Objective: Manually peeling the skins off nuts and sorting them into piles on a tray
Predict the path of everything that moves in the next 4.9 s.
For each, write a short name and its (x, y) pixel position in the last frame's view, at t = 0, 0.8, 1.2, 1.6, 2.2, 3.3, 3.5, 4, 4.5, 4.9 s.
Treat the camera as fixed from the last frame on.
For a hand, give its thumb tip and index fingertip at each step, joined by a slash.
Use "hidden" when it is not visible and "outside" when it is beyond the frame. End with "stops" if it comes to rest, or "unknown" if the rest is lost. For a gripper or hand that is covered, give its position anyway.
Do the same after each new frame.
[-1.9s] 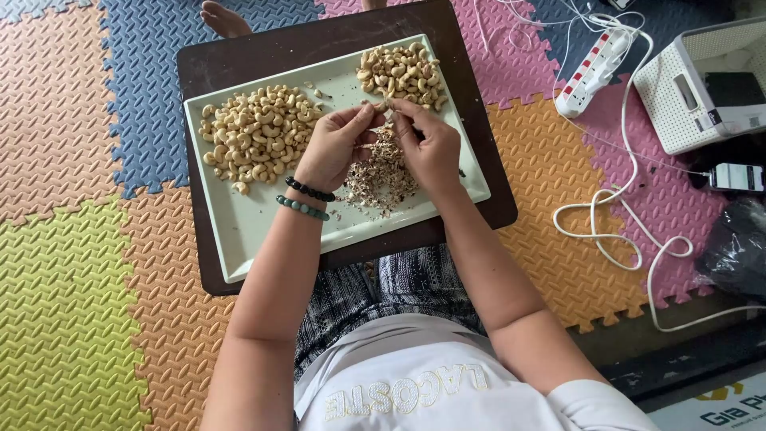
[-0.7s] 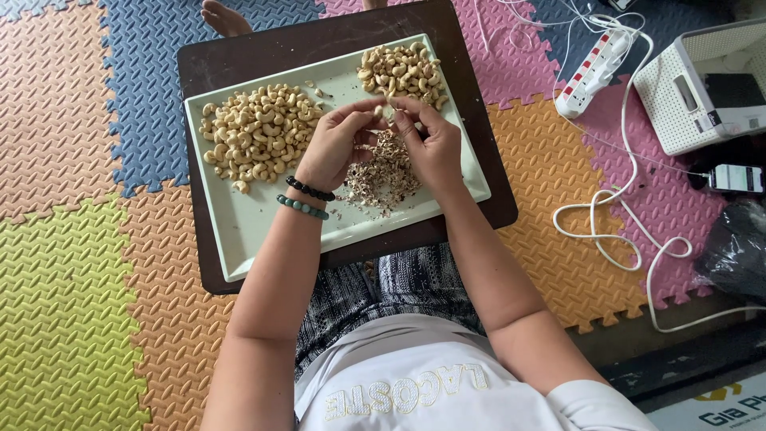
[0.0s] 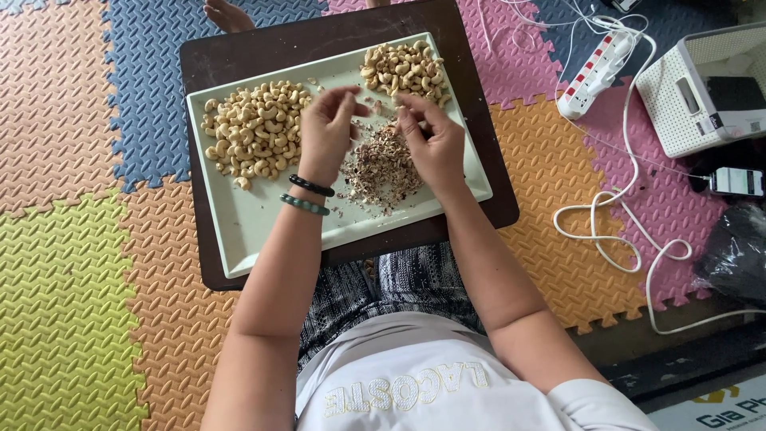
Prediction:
cashew nut: (358, 98) (391, 105) (390, 104) (391, 109) (395, 108) (393, 107) (392, 102) (387, 105) stops
left hand: (348, 97)/(358, 90) (388, 112)/(387, 105) (385, 108)/(383, 95) (389, 113)/(381, 103) (394, 116)/(385, 106) (392, 114)/(387, 102) (387, 108)/(383, 100) stops

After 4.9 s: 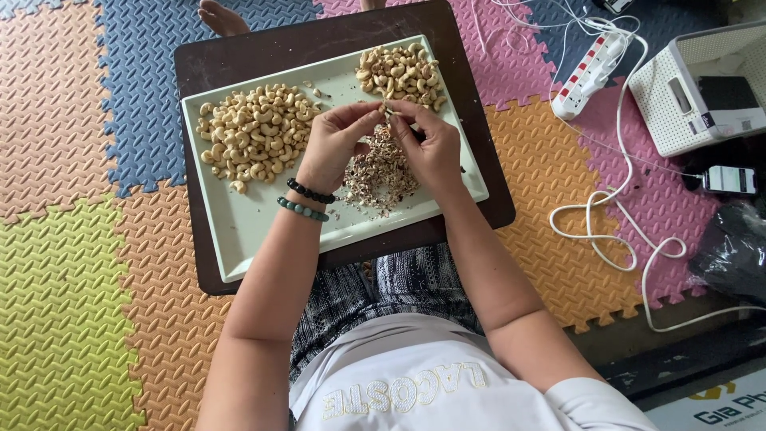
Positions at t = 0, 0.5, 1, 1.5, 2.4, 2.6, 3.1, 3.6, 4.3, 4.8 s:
small black-handled peeling knife: (419, 134) (419, 132) (414, 138) (418, 141) (442, 143) (440, 137) (446, 131) (450, 130) (432, 143) (436, 137)
cashew nut piece: hidden hidden hidden hidden hidden hidden hidden (391, 133) (372, 118) hidden
left hand: (378, 114)/(379, 104) (365, 103)/(374, 111) (367, 106)/(373, 115) (286, 88)/(288, 97) (370, 113)/(376, 117) (381, 121)/(384, 120) (378, 126)/(386, 123) (382, 135)/(383, 134) (361, 112)/(369, 111) (359, 86)/(362, 90)
right hand: (394, 115)/(388, 105) (395, 114)/(393, 98) (387, 119)/(383, 108) (399, 128)/(389, 109) (428, 131)/(415, 122) (421, 127)/(409, 114) (427, 117)/(420, 102) (430, 117)/(422, 103) (408, 132)/(399, 117) (411, 127)/(408, 106)

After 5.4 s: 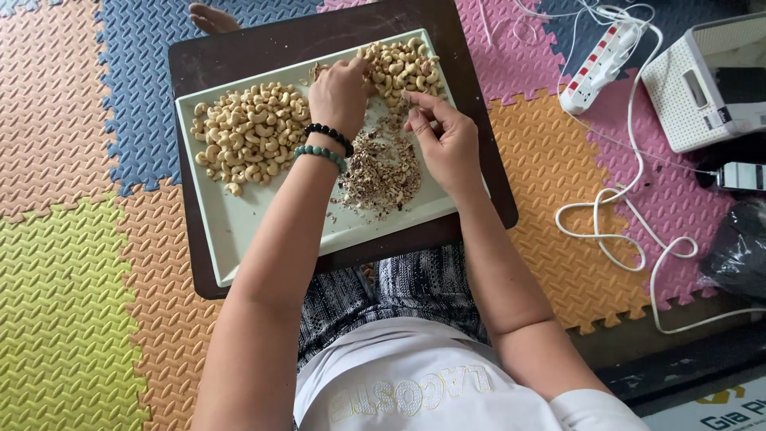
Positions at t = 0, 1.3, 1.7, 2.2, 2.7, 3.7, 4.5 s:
small black-handled peeling knife: (436, 127) (428, 131) (428, 128) (420, 130) stops
cashew nut: hidden hidden (365, 77) (387, 106) stops
left hand: (367, 80)/(362, 58) (357, 73)/(362, 65) (364, 79)/(369, 70) (376, 115)/(375, 104) (380, 122)/(376, 96) (377, 120)/(374, 98) (382, 124)/(376, 103)
right hand: (411, 117)/(406, 95) (407, 116)/(407, 98) (406, 111)/(405, 92) (392, 114)/(391, 96) (389, 121)/(390, 101) (390, 125)/(384, 105) (399, 117)/(390, 107)

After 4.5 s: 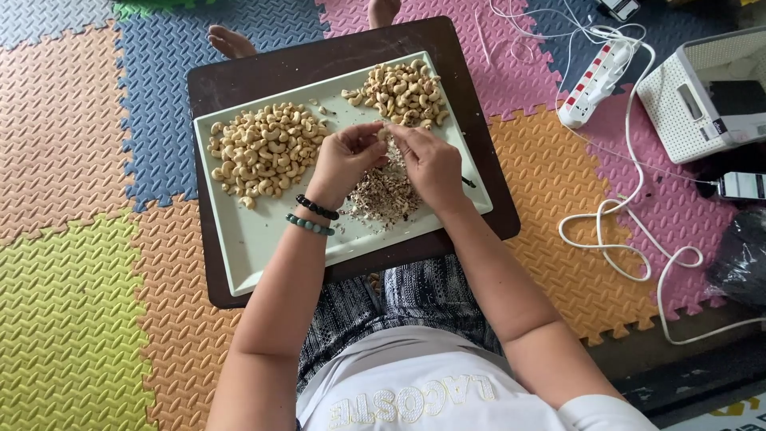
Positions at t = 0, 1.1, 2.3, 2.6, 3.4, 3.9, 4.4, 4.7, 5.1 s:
cashew nut: (384, 132) (384, 129) (380, 131) (378, 134) (383, 136) (383, 139) (302, 131) hidden hidden
left hand: (383, 145)/(377, 126) (376, 132)/(382, 118) (384, 139)/(378, 124) (390, 145)/(376, 123) (386, 145)/(381, 126) (384, 149)/(379, 131) (313, 116)/(307, 107) (324, 99)/(327, 91) (359, 99)/(340, 105)
right hand: (400, 139)/(391, 129) (396, 138)/(392, 123) (399, 147)/(388, 131) (394, 142)/(392, 129) (396, 148)/(390, 135) (402, 149)/(388, 137) (407, 141)/(400, 130) (403, 139)/(400, 123) (409, 137)/(405, 119)

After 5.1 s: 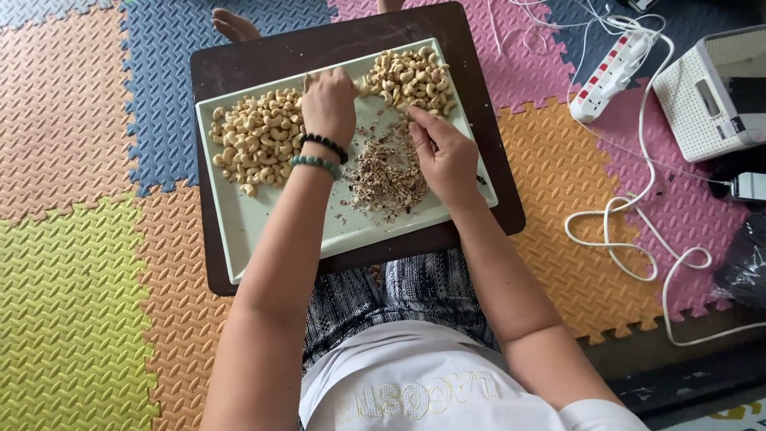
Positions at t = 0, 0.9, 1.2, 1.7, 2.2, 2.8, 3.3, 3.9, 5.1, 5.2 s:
small black-handled peeling knife: (432, 144) (426, 149) (421, 151) (418, 151) (426, 147) (421, 152) stops
cashew nut: (360, 86) (390, 124) (384, 123) (382, 122) (387, 122) (388, 128) (389, 131) (382, 123) stops
left hand: (363, 85)/(343, 90) (383, 134)/(382, 111) (381, 131)/(379, 110) (380, 131)/(377, 111) (385, 135)/(383, 111) (382, 136)/(383, 122) (385, 139)/(389, 125) (383, 131)/(378, 113) stops
right hand: (412, 127)/(409, 108) (398, 137)/(394, 121) (392, 142)/(387, 128) (393, 138)/(385, 129) (402, 135)/(397, 124) (396, 138)/(389, 126) stops

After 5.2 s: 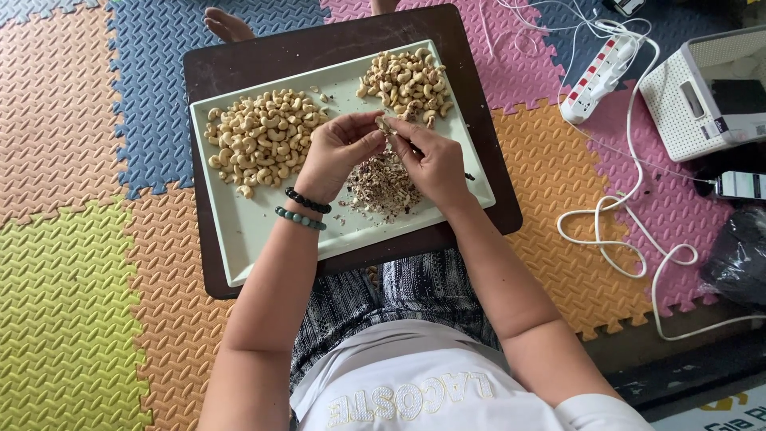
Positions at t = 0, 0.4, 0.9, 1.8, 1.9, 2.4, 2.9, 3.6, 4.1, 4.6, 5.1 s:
left hand: (379, 131)/(376, 114) (380, 135)/(377, 120) (370, 135)/(376, 124) (377, 145)/(377, 133) (378, 142)/(375, 124) (374, 134)/(380, 122) (383, 141)/(378, 113) (382, 141)/(379, 120) (382, 135)/(381, 124) (387, 143)/(379, 117) (388, 145)/(381, 120)

